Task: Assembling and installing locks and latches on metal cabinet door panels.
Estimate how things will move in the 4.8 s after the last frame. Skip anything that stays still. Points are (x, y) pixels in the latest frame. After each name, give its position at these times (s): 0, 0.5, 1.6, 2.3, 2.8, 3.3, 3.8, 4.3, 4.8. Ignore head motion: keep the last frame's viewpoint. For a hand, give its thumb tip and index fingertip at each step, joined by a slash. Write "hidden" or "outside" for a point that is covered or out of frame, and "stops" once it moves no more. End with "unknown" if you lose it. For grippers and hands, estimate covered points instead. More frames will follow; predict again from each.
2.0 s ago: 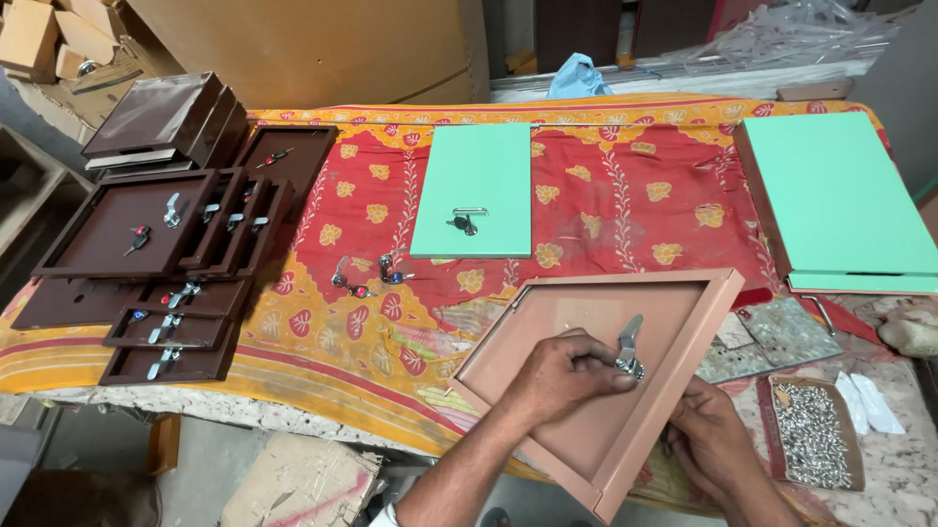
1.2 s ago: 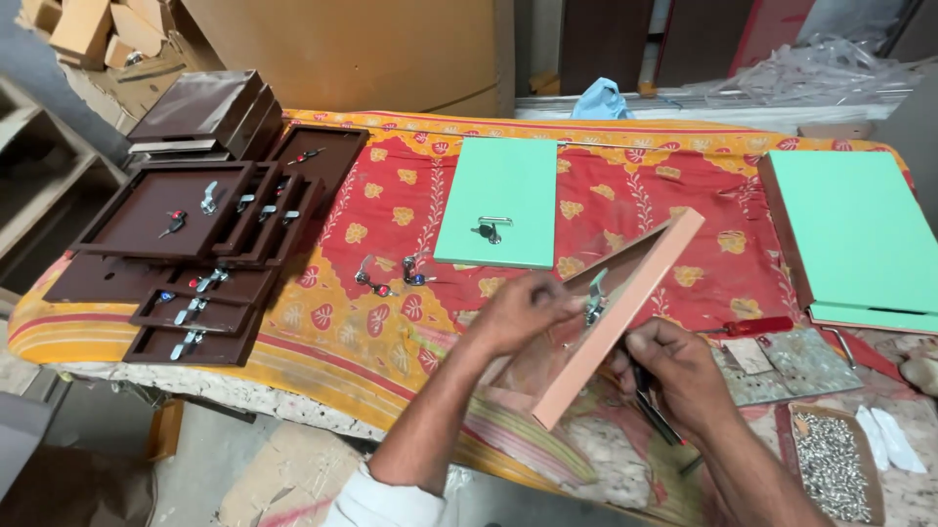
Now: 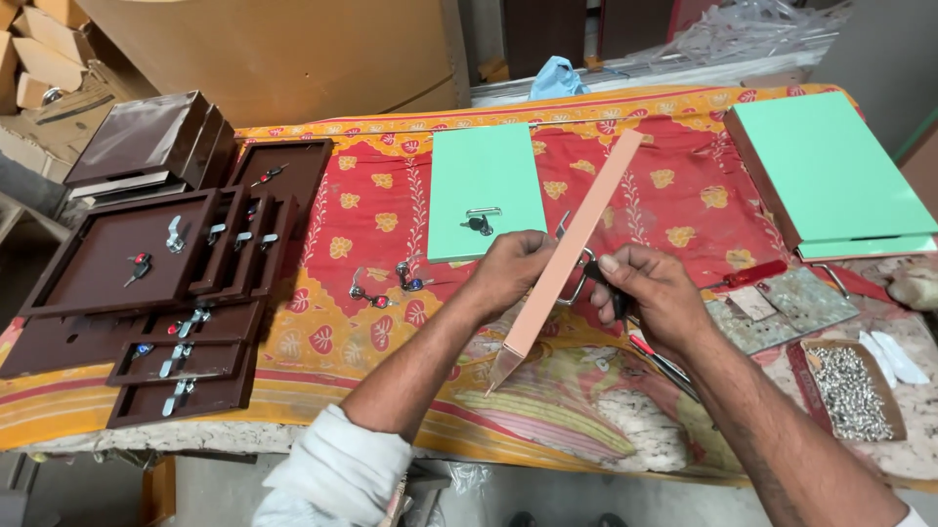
pink door panel with lock: (569, 256) (536, 262) (459, 277) (467, 266) (471, 270) (479, 274) (478, 267) (483, 277) (482, 276)
T-handle wrench: hidden (659, 340) (609, 292) (576, 277) (586, 265) (592, 278) (601, 258) (580, 288) (594, 282)
left hand: (564, 246)/(561, 266) (564, 211)/(558, 203) (456, 192)/(430, 188) (465, 185)/(445, 206) (467, 191)/(442, 209) (484, 210)/(458, 220) (483, 197)/(457, 220) (479, 220)/(448, 229) (481, 231)/(459, 236)
right hand: (612, 260)/(605, 278) (668, 307)/(682, 311) (677, 332)/(665, 326) (647, 342)/(636, 329) (659, 325)/(654, 302) (660, 342)/(649, 328) (676, 323)/(673, 298) (652, 348)/(665, 333) (672, 324)/(678, 320)

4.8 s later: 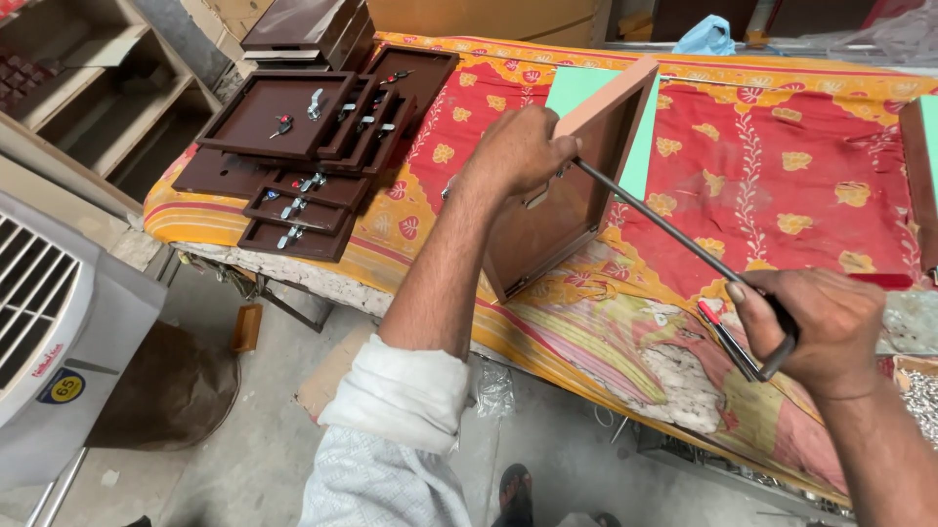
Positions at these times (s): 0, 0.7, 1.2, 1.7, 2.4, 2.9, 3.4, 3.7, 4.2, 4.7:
pink door panel with lock: (564, 193) (573, 201) (484, 193) (408, 226) (391, 259) (352, 255) outside outside (729, 93) (766, 120)
green door panel with lock: (633, 146) (633, 146) (633, 146) (633, 146) (585, 74) (673, 74) (629, 181) (643, 204) stops
T-handle wrench: (674, 237) (762, 300) (810, 325) (811, 226) stops
left hand: (578, 145)/(555, 149) (577, 171)/(553, 157) (444, 198)/(432, 182) (321, 265)/(326, 247) (302, 290)/(289, 277) (263, 285)/(251, 272) (275, 3)/(278, 5) (473, 3)/outside (632, 66)/(630, 69) (677, 119)/(647, 100)
right hand: (743, 286)/(752, 285) (825, 365)/(805, 367) (847, 407)/(815, 409) (618, 216)/(608, 219) (644, 143)/(652, 132) (748, 146)/(751, 132) (682, 291)/(658, 268) (724, 250)/(715, 227) (818, 185)/(810, 193) (845, 199)/(865, 204)

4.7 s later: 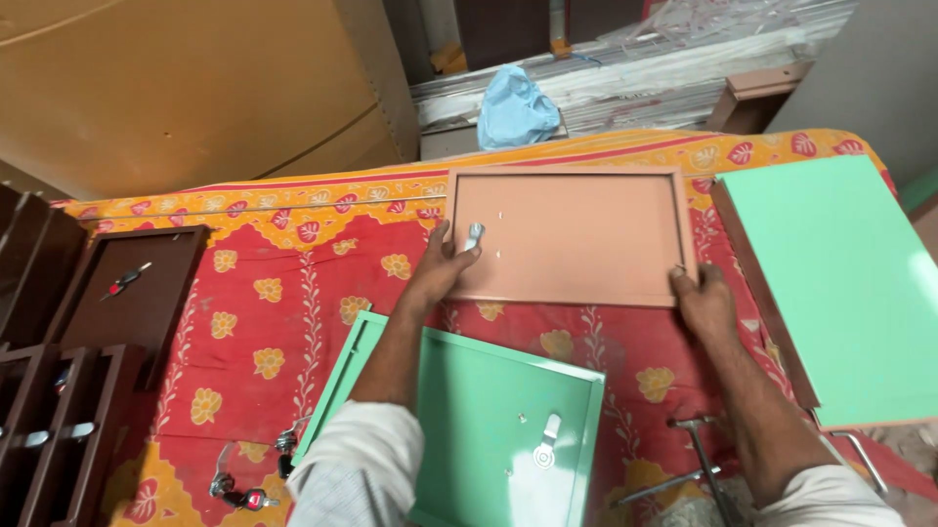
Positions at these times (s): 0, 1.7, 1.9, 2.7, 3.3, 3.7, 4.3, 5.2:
pink door panel with lock: (569, 237) (547, 244) stops
green door panel with lock: (476, 432) (435, 485) (420, 497) outside outside hidden hidden hidden
green metal box shell: (843, 285) hidden hidden hidden outside outside (408, 509) (439, 481)
left hand: (476, 249)/(439, 223) outside outside/(396, 518) (267, 366)/(233, 326) (237, 473)/(224, 456) (243, 485)/(248, 453) (291, 466)/(291, 452) (124, 413)/(111, 405)

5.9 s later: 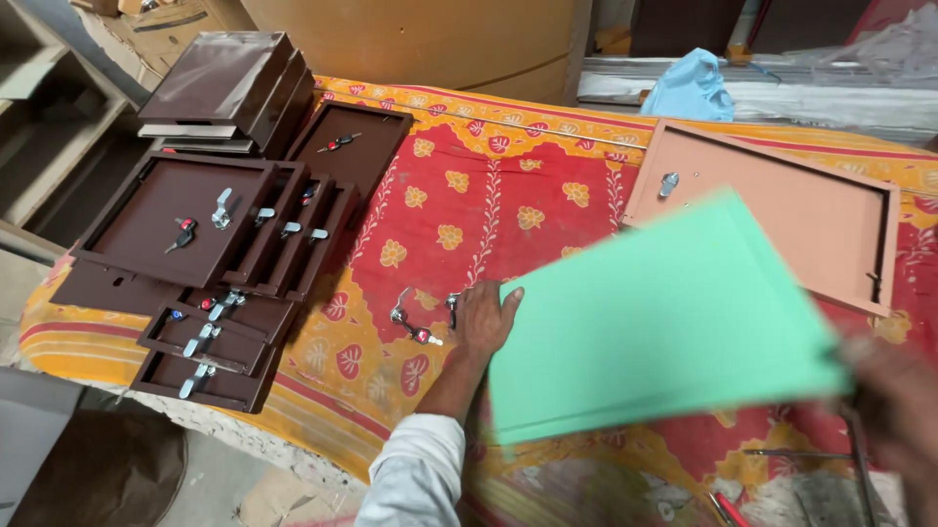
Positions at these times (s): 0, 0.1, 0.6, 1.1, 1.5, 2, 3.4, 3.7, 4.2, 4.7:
pink door panel with lock: (791, 205) (791, 205) (791, 205) (791, 205) (791, 205) (791, 205) (779, 202) (820, 212) outside (697, 476)
green metal box shell: (660, 329) (659, 259) (625, 214) (508, 181) (499, 205) (507, 198) stops
cam lock with red key: (412, 325) (412, 325) (410, 312) (376, 312) (368, 319) hidden (377, 326) stops
cam lock with blue key: (453, 307) (453, 307) (481, 321) (421, 360) (397, 345) hidden (393, 356) stops
left hand: (520, 294)/(500, 289) (513, 298)/(494, 299) (485, 310)/(475, 288) (410, 346)/(403, 331) (399, 341)/(382, 320) (458, 125)/(418, 83) (459, 349)/(443, 321) (505, 385)/(500, 363) (764, 323)/(722, 233) (620, 365)/(577, 331)
right hand: (839, 370)/(819, 366) (826, 299)/(813, 269) (652, 261)/(673, 245) (548, 207)/(554, 201) (537, 222)/(545, 222) (522, 271)/(538, 236) (780, 273)/(801, 260) (735, 270)/(751, 252) (830, 163)/(830, 162) (659, 357)/(650, 336)

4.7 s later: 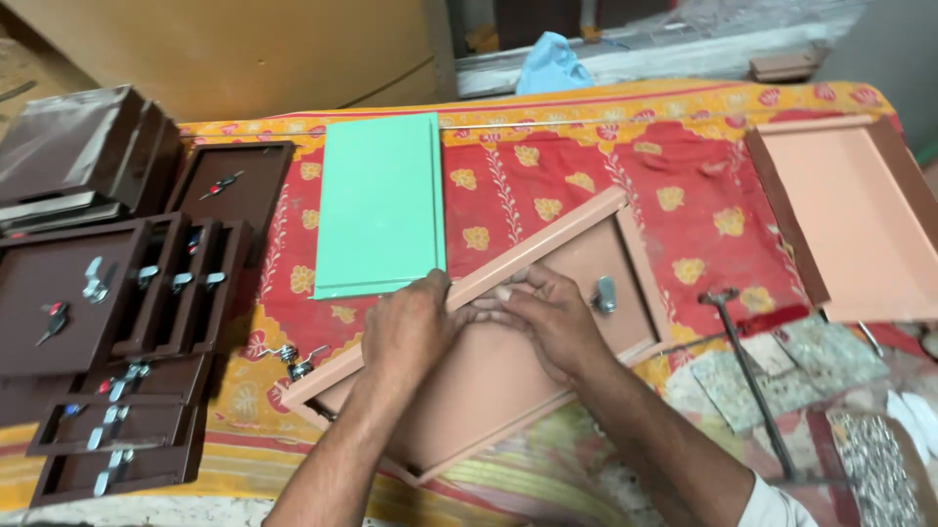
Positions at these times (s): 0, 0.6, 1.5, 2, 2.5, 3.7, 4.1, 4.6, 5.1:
pink door panel with lock: (484, 359) (529, 383) (564, 381) (567, 391) (551, 403) hidden hidden hidden hidden
pink metal box shell: (850, 220) (850, 220) (850, 220) (847, 212) (622, 190) (490, 396) (494, 410) (515, 407) (533, 414)
T-handle wrench: (753, 388) (753, 388) (743, 353) (732, 385) stops
left hand: (480, 313)/(438, 296) (508, 321)/(481, 306) (532, 333)/(497, 314) (551, 327)/(517, 301) (424, 242)/(351, 179) (356, 390)/(360, 400) (362, 405)/(366, 411) (383, 409)/(375, 393) (344, 345)/(330, 336)
right hand: (505, 295)/(496, 280) (703, 421)/(707, 404) (731, 399)/(730, 375) (773, 261)/(785, 253) (814, 245)/(787, 245) (659, 341)/(634, 354) (619, 334)/(614, 319) (622, 351)/(643, 326) (621, 406)/(650, 366)

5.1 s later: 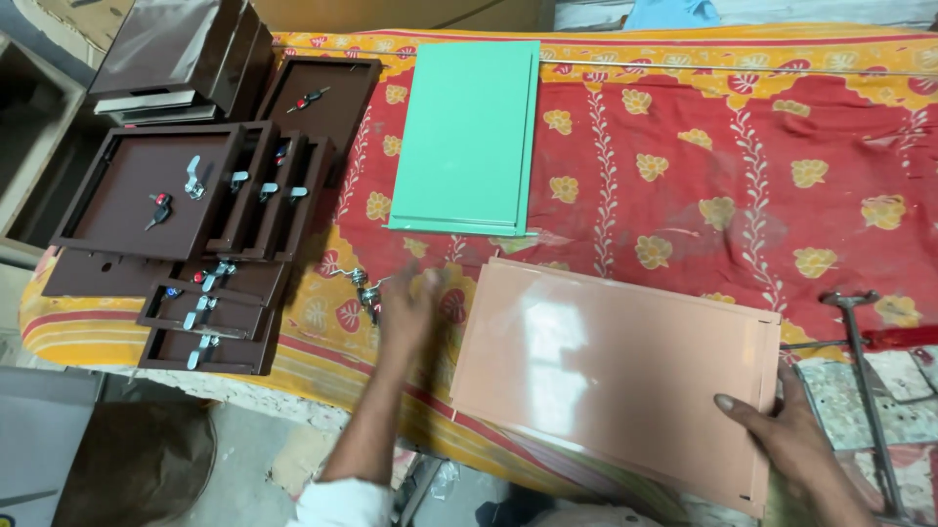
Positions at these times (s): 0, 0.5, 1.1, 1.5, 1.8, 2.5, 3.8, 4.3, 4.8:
pink metal box shell: (616, 384) (630, 393) (631, 195) (664, 149) (642, 172) (657, 165) (644, 157) stops
mallet with pale head: outside outside outside outside outside outside hidden (834, 396) (812, 343)
small metal punch: hidden hidden hidden hidden hidden hidden (617, 220) (662, 231) (668, 241)
left hand: (435, 274)/(419, 261) (531, 262)/(515, 243) (554, 250)/(525, 263) (605, 202)/(571, 231) (619, 225)/(572, 206) (628, 282)/(598, 236) (640, 233)/(640, 238) (678, 249)/(672, 247) (675, 259)/(658, 249)
right hand: (725, 401)/(767, 364) (747, 434)/(753, 415) (690, 258)/(738, 219) (727, 177)/(763, 154) (712, 181)/(747, 160) (750, 305)/(773, 291) unknown

